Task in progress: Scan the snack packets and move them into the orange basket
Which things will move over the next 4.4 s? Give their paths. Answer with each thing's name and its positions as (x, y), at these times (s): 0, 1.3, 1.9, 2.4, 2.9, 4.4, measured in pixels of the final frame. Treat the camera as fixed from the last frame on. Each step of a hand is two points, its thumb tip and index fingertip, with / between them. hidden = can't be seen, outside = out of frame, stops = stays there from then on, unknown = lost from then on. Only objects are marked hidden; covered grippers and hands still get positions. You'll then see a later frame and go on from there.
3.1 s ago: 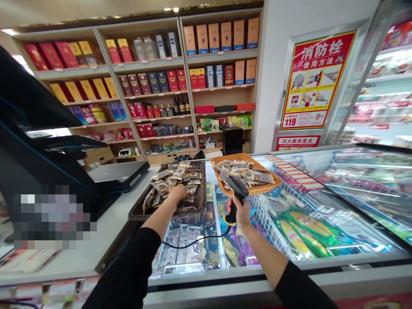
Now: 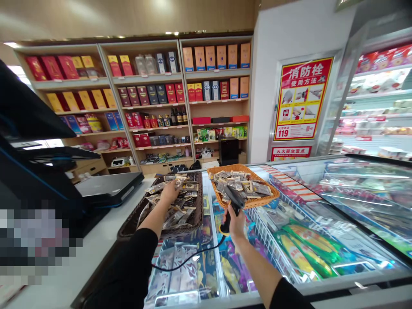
black handheld barcode scanner: (232, 203) (221, 211) (221, 210) (240, 204) (253, 198) (221, 210)
clear and gold snack packet: (178, 181) (202, 185) (199, 184) (206, 187) (226, 181) hidden
left hand: (179, 188)/(177, 182) (198, 189)/(193, 189) (200, 189)/(195, 189) (206, 190)/(202, 189) (227, 190)/(222, 186) (197, 184)/(195, 186)
right hand: (229, 204)/(229, 210) (216, 220)/(217, 220) (216, 219)/(218, 222) (235, 203)/(235, 208) (249, 198)/(247, 204) (217, 218)/(217, 220)

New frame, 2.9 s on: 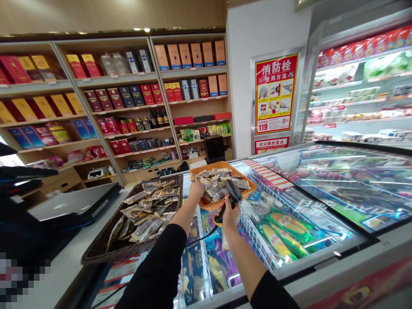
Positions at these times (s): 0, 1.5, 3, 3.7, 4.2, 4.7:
black handheld barcode scanner: (230, 197) (199, 213) (221, 202) (229, 200) (213, 207) (204, 211)
clear and gold snack packet: hidden (174, 192) (182, 186) (205, 186) hidden hidden
clear and gold snack packet: hidden hidden hidden hidden (162, 224) (165, 205)
left hand: (208, 191)/(202, 187) (174, 190)/(174, 191) (185, 187)/(184, 186) (205, 191)/(199, 191) (169, 222)/(159, 220) (165, 199)/(166, 199)
right hand: (226, 196)/(225, 203) (194, 222)/(196, 224) (216, 202)/(216, 205) (226, 198)/(225, 205) (207, 209)/(209, 217) (197, 219)/(200, 227)

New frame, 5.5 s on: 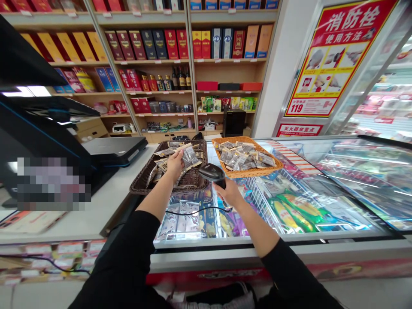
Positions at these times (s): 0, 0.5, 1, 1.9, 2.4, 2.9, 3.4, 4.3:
black handheld barcode scanner: (216, 176) (259, 166) (252, 169) (237, 174) (238, 172) (232, 172) (242, 169) (259, 166)
clear and gold snack packet: (189, 155) (214, 147) (237, 152) hidden hidden hidden hidden hidden
clear and gold snack packet: hidden hidden hidden (190, 182) (205, 147) (208, 154) (209, 151) (231, 152)
left hand: (185, 150)/(185, 150) (211, 146)/(210, 146) (240, 159)/(238, 155) (186, 187)/(187, 183) (205, 146)/(201, 147) (208, 150)/(204, 148) (210, 151)/(207, 148) (230, 159)/(224, 157)
right hand: (212, 185)/(214, 186) (257, 165)/(254, 166) unknown

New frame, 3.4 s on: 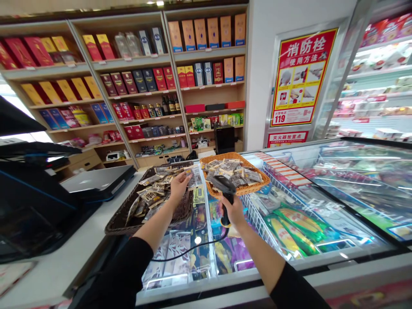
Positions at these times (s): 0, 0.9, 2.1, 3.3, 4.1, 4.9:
black handheld barcode scanner: (226, 192) (244, 186) (241, 186) (236, 192) (231, 193) (229, 192)
clear and gold snack packet: (194, 176) (218, 173) hidden hidden hidden hidden
clear and gold snack packet: hidden hidden hidden hidden (174, 185) (200, 173)
left hand: (194, 176)/(191, 173) (217, 180)/(212, 179) (225, 168)/(224, 162) (185, 202)/(178, 183) (175, 183)/(182, 184) (199, 181)/(198, 176)
right hand: (220, 196)/(221, 200) (241, 185)/(240, 189) (237, 186)/(237, 191) (231, 194)/(232, 195) (225, 197)/(226, 204) (223, 197)/(225, 201)

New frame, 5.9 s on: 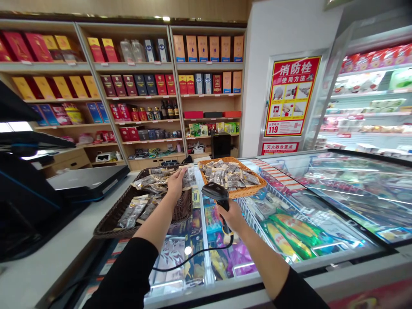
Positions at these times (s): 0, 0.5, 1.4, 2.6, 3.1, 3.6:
black handheld barcode scanner: (220, 197) (216, 198) (244, 186) (234, 191) (226, 194) (217, 196)
clear and gold snack packet: (188, 176) (194, 176) (217, 172) hidden hidden hidden
clear and gold snack packet: hidden hidden hidden (153, 190) (195, 174) (193, 175)
left hand: (186, 169)/(187, 170) (190, 170)/(191, 169) (215, 173)/(209, 171) (158, 219)/(157, 208) (194, 175)/(194, 175) (193, 176)/(194, 173)
right hand: (215, 205)/(216, 209) (213, 208)/(214, 210) (238, 188)/(236, 196) (228, 194)/(229, 202) unknown

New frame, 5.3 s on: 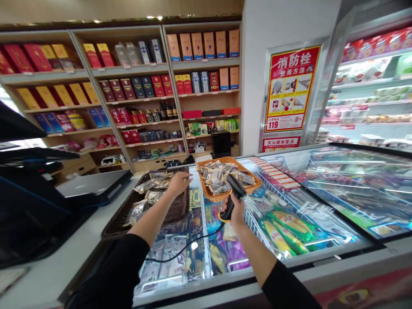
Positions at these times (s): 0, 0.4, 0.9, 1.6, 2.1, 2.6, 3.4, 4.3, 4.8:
black handheld barcode scanner: (234, 191) (211, 208) (211, 208) (219, 199) (219, 200) (218, 201) (213, 204) (227, 196) (234, 192)
clear and gold snack packet: hidden (157, 199) (166, 189) (189, 184) (195, 178) (187, 182) (187, 182) (217, 175) hidden
left hand: (192, 181)/(193, 178) (165, 207)/(155, 196) (163, 188)/(161, 195) (190, 183)/(189, 181) (195, 190)/(193, 186) (181, 178)/(178, 181) (185, 180)/(184, 180) (218, 182)/(215, 179) (209, 182)/(207, 174)
right hand: (228, 195)/(227, 195) (208, 210)/(208, 210) (208, 210)/(209, 210) (213, 205)/(216, 213) (213, 205)/(216, 213) (212, 206)/(216, 213) (208, 210)/(210, 217) unknown

